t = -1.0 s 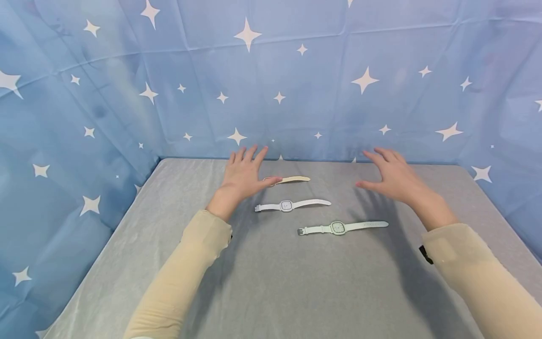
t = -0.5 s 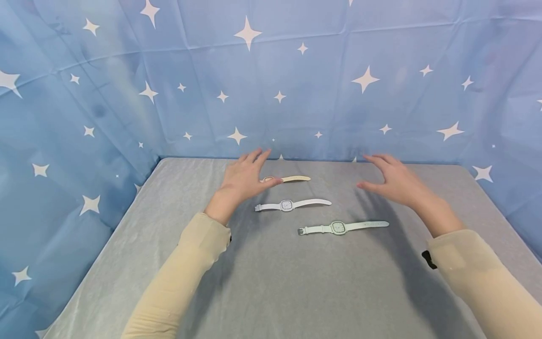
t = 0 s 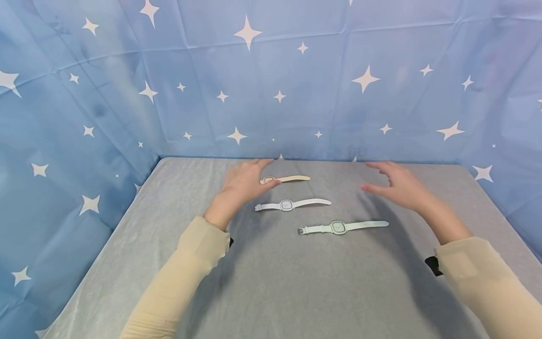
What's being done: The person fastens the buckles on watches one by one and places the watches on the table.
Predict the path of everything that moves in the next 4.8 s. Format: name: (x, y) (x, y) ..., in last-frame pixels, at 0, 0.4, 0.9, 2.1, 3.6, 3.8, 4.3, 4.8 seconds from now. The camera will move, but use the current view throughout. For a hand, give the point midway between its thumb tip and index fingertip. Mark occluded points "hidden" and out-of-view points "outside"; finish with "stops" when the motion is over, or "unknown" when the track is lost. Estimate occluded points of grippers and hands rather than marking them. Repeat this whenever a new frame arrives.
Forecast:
left hand: (284, 170) (287, 181) (298, 196) (318, 216) (324, 228) stops
right hand: (370, 175) (372, 183) (371, 195) (368, 217) (367, 226) stops

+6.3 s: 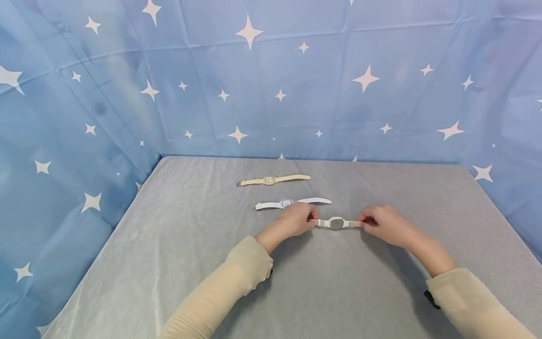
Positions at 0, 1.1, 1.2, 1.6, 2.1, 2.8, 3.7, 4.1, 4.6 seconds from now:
pale green wristwatch: (336, 223) (326, 217) (325, 217) (322, 215) (322, 205) (323, 202) (323, 207) (321, 205) (319, 203)
left hand: (319, 223) (310, 213) (309, 213) (310, 214) (308, 204) (309, 196) (311, 193) (305, 187) (297, 181)
right hand: (368, 227) (359, 220) (359, 219) (360, 213) (362, 206) (360, 199) (355, 196) (355, 194) (352, 190)

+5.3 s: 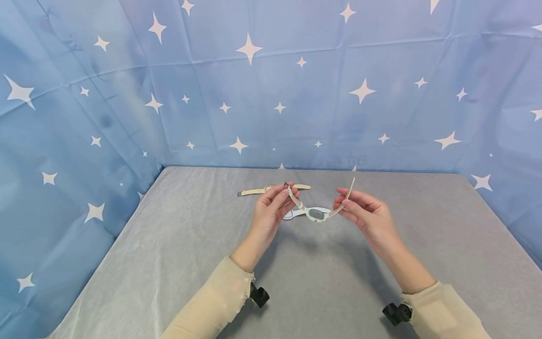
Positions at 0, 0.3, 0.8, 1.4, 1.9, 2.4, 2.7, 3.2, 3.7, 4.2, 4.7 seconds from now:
left hand: (296, 190) (299, 192) (303, 193) (303, 194) (305, 196) (308, 198) (309, 198) (311, 202) (313, 204) (315, 206) (317, 209)
right hand: (348, 198) (343, 200) (341, 199) (337, 204) (332, 207) (331, 209) (329, 211) stops

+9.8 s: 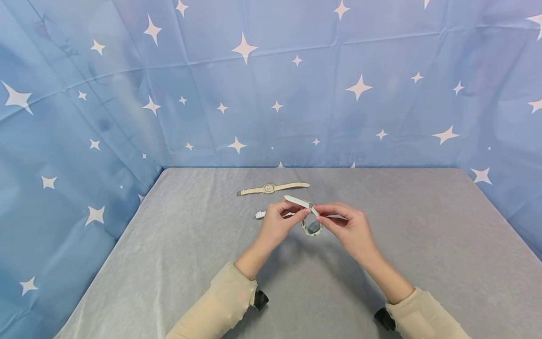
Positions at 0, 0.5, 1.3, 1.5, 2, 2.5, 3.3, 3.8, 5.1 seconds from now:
pale green wristwatch: (312, 220) (312, 222) (308, 224) (307, 226) (309, 221) (310, 222) (307, 224) (308, 223) (299, 225)
left hand: (316, 210) (319, 214) (318, 216) (319, 218) (321, 220) (318, 220) (317, 220) (316, 220) (310, 216)
right hand: (322, 214) (323, 216) (324, 213) (318, 211) (325, 212) (329, 212) (327, 211) (326, 212) (316, 224)

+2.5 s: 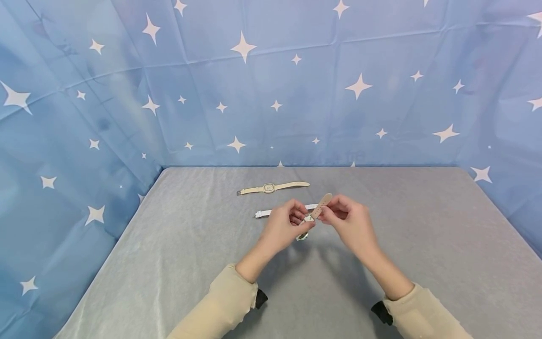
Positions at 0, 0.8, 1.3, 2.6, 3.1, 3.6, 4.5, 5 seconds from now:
pale green wristwatch: (309, 221) (307, 223) (307, 222) (298, 224) (301, 228) (310, 226) (312, 224) (310, 221)
right hand: (328, 211) (327, 211) (325, 211) (315, 223) (319, 217) (320, 221) (326, 221) (323, 207)

